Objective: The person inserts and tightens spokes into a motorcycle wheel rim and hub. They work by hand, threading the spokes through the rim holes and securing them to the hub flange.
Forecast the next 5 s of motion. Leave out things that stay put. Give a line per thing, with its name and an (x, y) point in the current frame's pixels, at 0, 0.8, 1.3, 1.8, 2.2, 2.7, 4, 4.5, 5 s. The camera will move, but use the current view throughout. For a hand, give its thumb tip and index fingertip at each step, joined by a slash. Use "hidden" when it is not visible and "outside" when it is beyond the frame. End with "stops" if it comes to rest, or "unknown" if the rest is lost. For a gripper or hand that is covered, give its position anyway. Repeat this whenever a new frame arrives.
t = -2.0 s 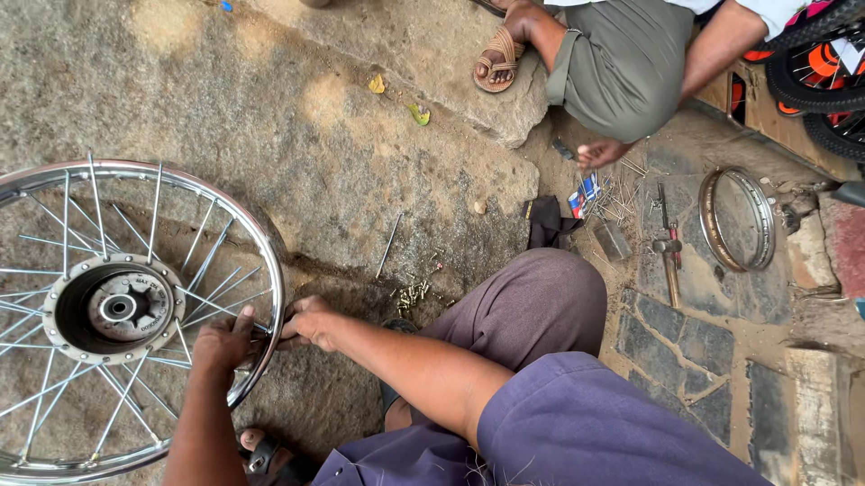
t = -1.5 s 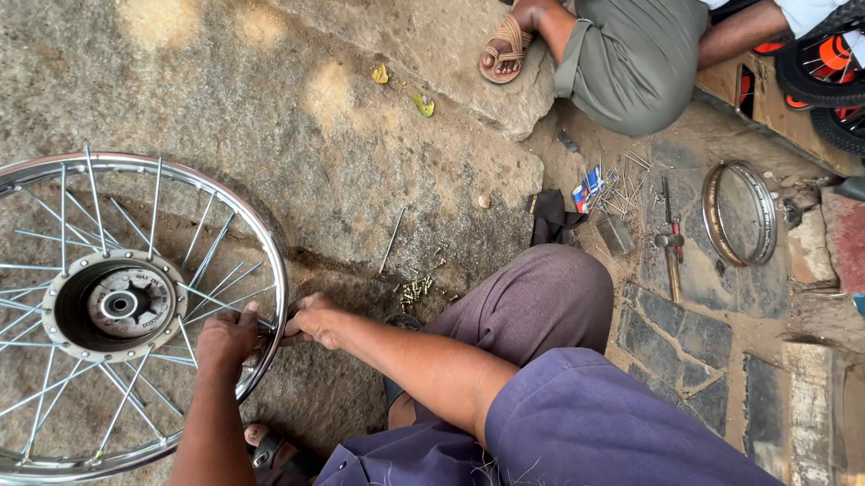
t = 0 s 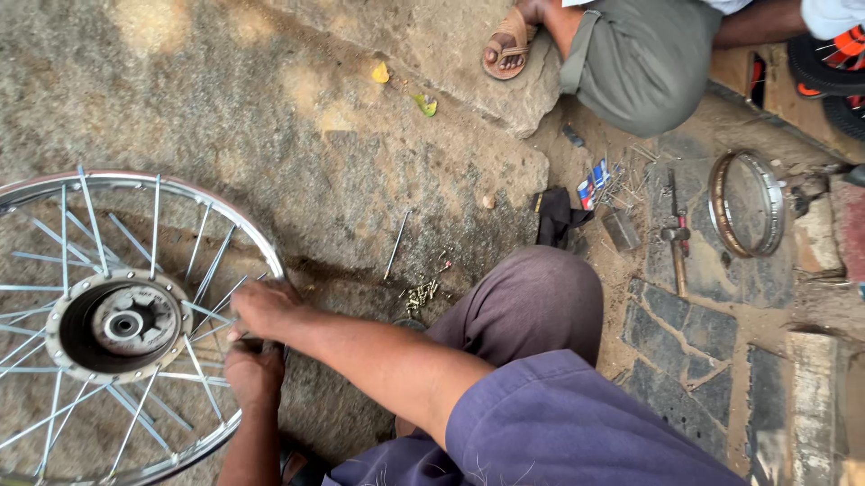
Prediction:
chrome spoked motorcycle wheel with hub: (116, 327) (115, 330) (116, 318) (118, 321) (121, 317) (117, 319) (51, 376) (65, 374) (60, 362)
left hand: (274, 336)/(265, 337) (269, 332)/(249, 330) (277, 327)/(252, 330) (277, 325)/(251, 330) (270, 318)/(254, 324) (221, 330)/(197, 343) (173, 350)/(154, 342) (194, 339)/(176, 348) (161, 335)/(172, 345)
right hand: (233, 335)/(242, 314) (234, 323)/(246, 316) (237, 330)/(249, 300) (233, 331)/(244, 310) (236, 326)/(249, 311) (232, 329)/(246, 307) (210, 309)/(201, 281) (217, 305)/(227, 286) (220, 304)/(226, 272)

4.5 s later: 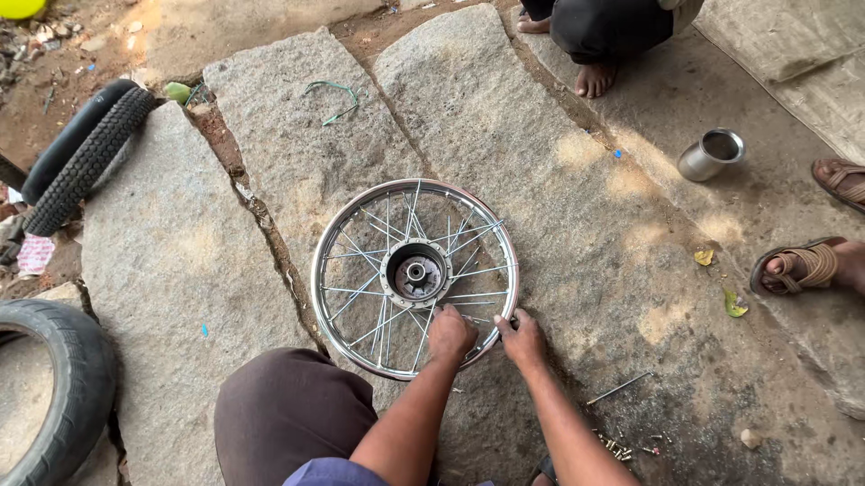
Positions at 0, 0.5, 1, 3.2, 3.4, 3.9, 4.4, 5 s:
chrome spoked motorcycle wheel with hub: (415, 275) (417, 269) (417, 278) (413, 292) (418, 282) (405, 301) (410, 296) (410, 291)
left hand: (467, 319)/(453, 314) (459, 301)/(452, 312) (446, 303)/(438, 317) (461, 330)/(465, 326) (459, 309)/(467, 316) (454, 318)/(463, 323) (473, 336)/(478, 351) (465, 342)/(469, 346)
right hand: (497, 315)/(508, 312) (496, 316)/(514, 305) (486, 323)/(508, 290) outside outside outside/(683, 454) (654, 479)/(668, 434) (640, 469)/(648, 429)

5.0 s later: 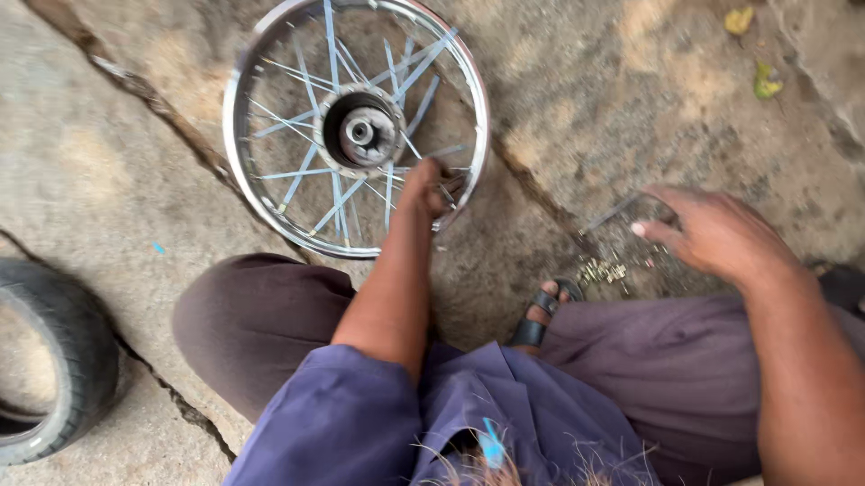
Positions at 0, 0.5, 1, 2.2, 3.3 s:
left hand: (438, 163)/(445, 166) (421, 142)/(441, 152) (450, 152)/(454, 155) (446, 159)/(449, 170) (461, 157)/(439, 161)
right hand: (633, 230)/(641, 187) (609, 238)/(608, 228) (598, 246)/(595, 244) (484, 173)/(481, 167) (472, 149)/(472, 160)

